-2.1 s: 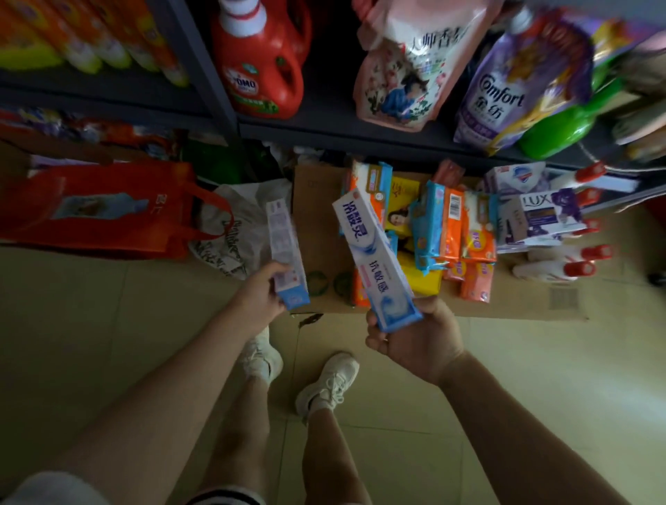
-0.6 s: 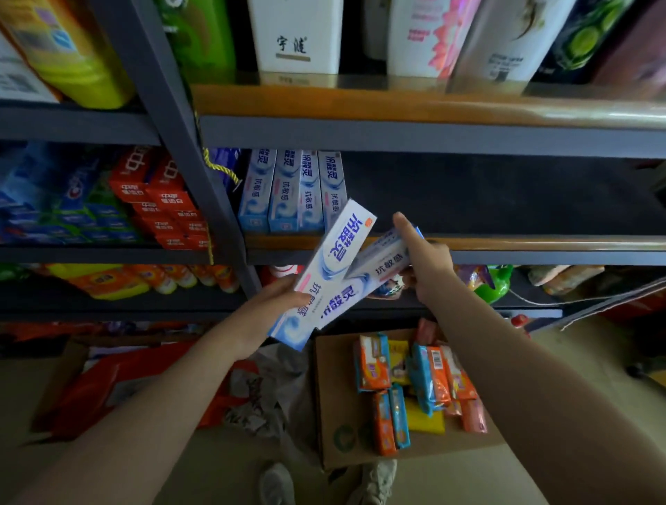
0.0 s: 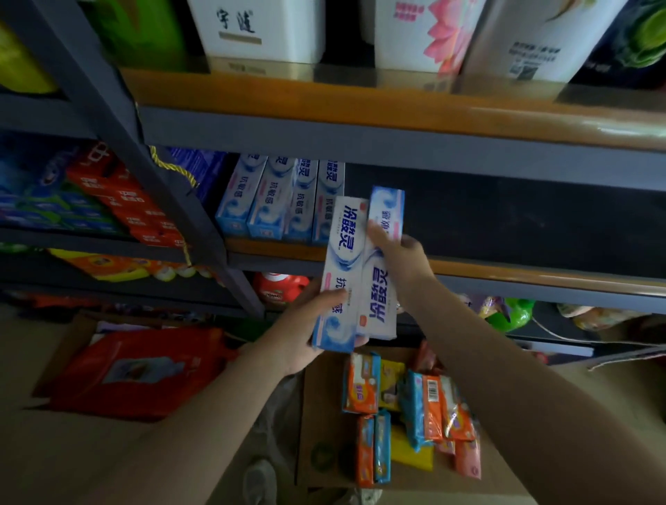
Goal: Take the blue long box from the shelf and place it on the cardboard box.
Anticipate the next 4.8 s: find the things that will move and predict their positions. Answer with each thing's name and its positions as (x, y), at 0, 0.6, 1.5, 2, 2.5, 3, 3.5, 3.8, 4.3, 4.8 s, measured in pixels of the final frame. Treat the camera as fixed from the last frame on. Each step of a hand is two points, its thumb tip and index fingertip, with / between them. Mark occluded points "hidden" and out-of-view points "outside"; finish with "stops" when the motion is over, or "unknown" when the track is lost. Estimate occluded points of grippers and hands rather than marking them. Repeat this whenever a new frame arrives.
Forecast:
blue and white toothpaste box: (341, 273) (257, 281) (253, 287) (304, 254) (312, 232) (307, 205) (309, 200) (302, 199) (300, 192) (302, 192)
blue and white toothpaste box: (383, 264) (333, 213) (324, 201) (386, 279) (350, 228) (332, 207) (347, 199) (335, 198) (329, 196) (329, 193)
left hand: (352, 299)/(357, 281) (243, 318)/(264, 280) (249, 324)/(247, 285) (289, 279)/(293, 261) (308, 244)/(311, 234) (291, 196)/(284, 200) (288, 201)/(288, 195) (304, 251)/(296, 204) (299, 229)/(294, 184) (293, 244)/(291, 203)
right hand: (370, 222)/(373, 240) (332, 203)/(334, 208) (305, 231)/(336, 201) (433, 281)/(417, 244) (374, 203)/(376, 155) (315, 263)/(328, 212) (332, 248)/(360, 208) (327, 241)/(339, 199) (326, 233)/(334, 195) (296, 222)/(334, 196)

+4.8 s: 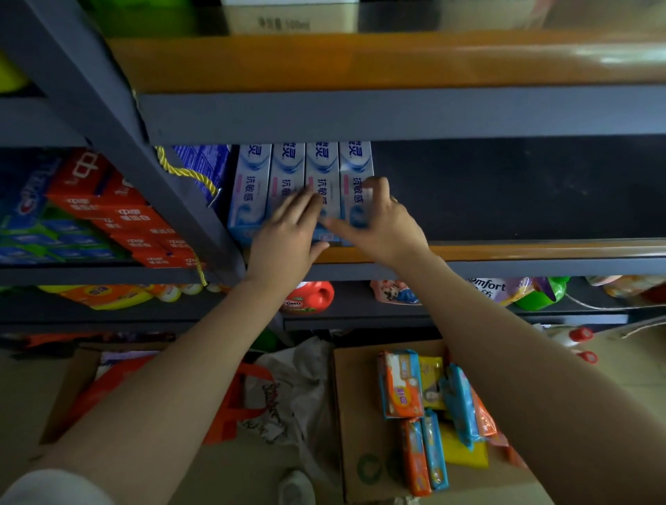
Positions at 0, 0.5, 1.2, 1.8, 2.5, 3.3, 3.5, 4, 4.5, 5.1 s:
blue and white toothpaste box: (357, 184) (395, 204) outside outside outside outside outside outside outside outside
left hand: (320, 247)/(313, 201) (340, 228)/(325, 186) (440, 324)/(416, 288) outside/(265, 485) outside outside outside outside outside outside
right hand: (324, 222)/(361, 187) (396, 250)/(419, 229) (442, 434)/(444, 375) (382, 486)/(387, 426) outside outside outside outside outside outside

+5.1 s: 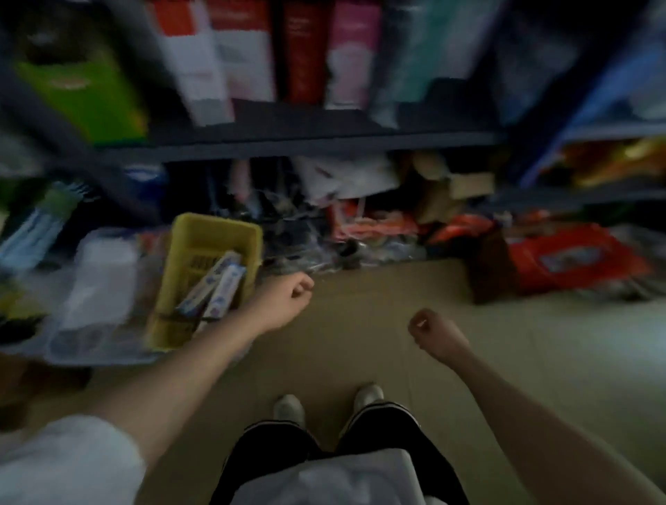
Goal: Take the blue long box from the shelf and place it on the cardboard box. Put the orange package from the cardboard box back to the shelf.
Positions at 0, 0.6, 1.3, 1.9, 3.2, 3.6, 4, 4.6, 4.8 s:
left hand: (311, 289)/(315, 283) (575, 317)/(568, 315) outside outside outside outside outside outside outside
right hand: (408, 326)/(411, 329) outside outside outside outside outside outside outside outside

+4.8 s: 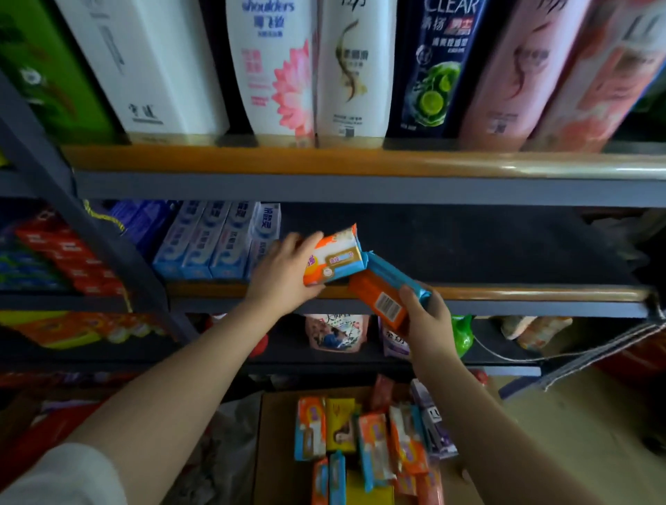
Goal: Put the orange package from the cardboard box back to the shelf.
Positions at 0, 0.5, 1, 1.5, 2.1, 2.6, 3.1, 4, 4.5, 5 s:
orange and blue soap pack: (333, 256) (325, 252) (318, 262) (315, 264) (319, 256) (321, 241) (310, 234) (303, 172) (291, 187) hidden
orange and blue soap pack: (388, 291) (381, 252) (372, 269) (365, 266) (386, 251) (344, 262) (318, 259) (307, 190) (309, 198) (309, 198)
left hand: (322, 284)/(316, 227) (315, 274)/(314, 226) (306, 266)/(303, 243) (300, 272)/(294, 243) (303, 259)/(293, 232) (295, 249)/(290, 215) (262, 263)/(255, 254) (261, 252)/(248, 252) (283, 286)/(273, 280) (305, 393)/(310, 383)
right hand: (403, 284)/(405, 283) (383, 259)/(398, 238) (372, 269)/(388, 257) (368, 260)/(376, 266) (396, 260)/(401, 240) (358, 265)/(359, 245) (324, 264)/(332, 220) (319, 196)/(323, 166) (311, 266)/(310, 268) (361, 417)/(356, 406)

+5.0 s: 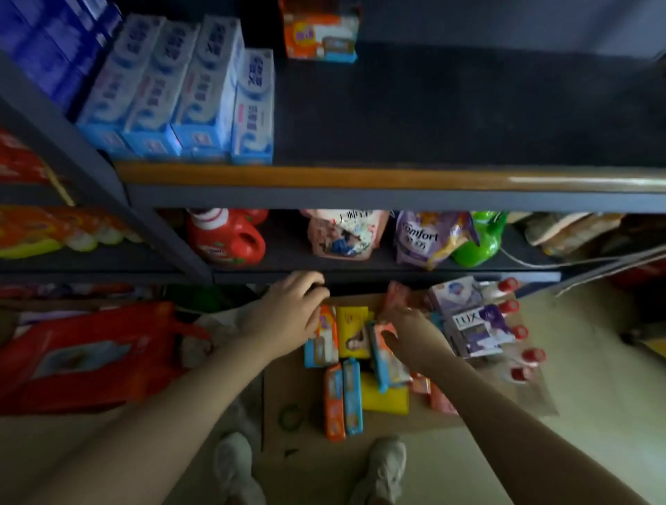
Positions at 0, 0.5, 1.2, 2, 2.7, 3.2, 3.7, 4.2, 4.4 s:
orange and blue soap pack: (323, 336) (321, 331) (311, 332) (303, 269) (250, 154) (258, 130) (314, 94) (321, 90) (306, 88)
orange and blue soap pack: (389, 356) (383, 356) (384, 352) (406, 280) (381, 98) (320, 85) (349, 77) (349, 60) (336, 53)
left hand: (320, 303)/(323, 293) (339, 355)/(312, 334) (313, 336)/(306, 337) (295, 281)/(295, 259) (248, 135)/(239, 129) (245, 125)/(218, 95) (301, 95)/(288, 68) (308, 95)/(294, 56) (296, 106)/(272, 73)
right hand: (382, 326)/(375, 315) (393, 404)/(383, 326) (374, 345)/(373, 313) (433, 258)/(409, 264) (383, 85)/(385, 91) (315, 85)/(303, 52) (355, 100)/(363, 74) (366, 60)/(369, 39) (366, 52)/(370, 37)

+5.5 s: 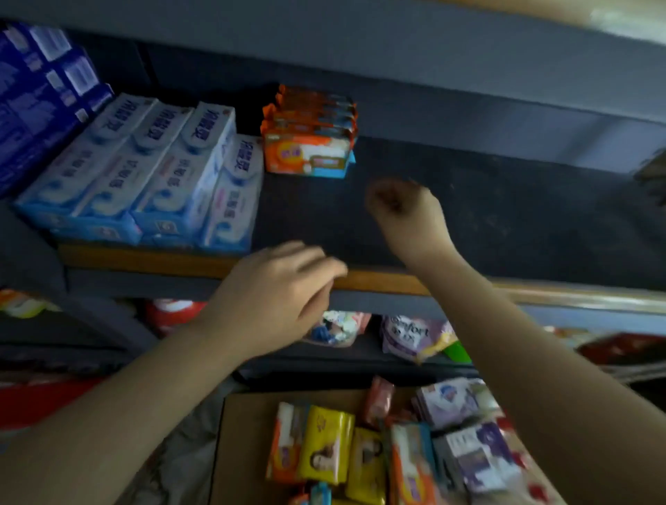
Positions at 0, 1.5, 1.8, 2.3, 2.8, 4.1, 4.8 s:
orange and blue soap pack: (288, 443) (284, 427) (274, 435) (266, 428) (315, 258) (282, 162) (299, 163)
orange and blue soap pack: (319, 495) outside outside (347, 443) (417, 308) (338, 186) (298, 187)
left hand: (326, 276)/(336, 272) (292, 468)/(258, 424) (273, 474)/(248, 442) (253, 469)/(256, 423) (281, 329)/(275, 231) (266, 187)/(276, 157) (276, 352)/(290, 344)
right hand: (369, 196)/(364, 195) outside/(335, 501) outside/(346, 501) (355, 480)/(324, 425) (429, 300)/(421, 280) (344, 195)/(372, 171) (374, 257)/(374, 244)

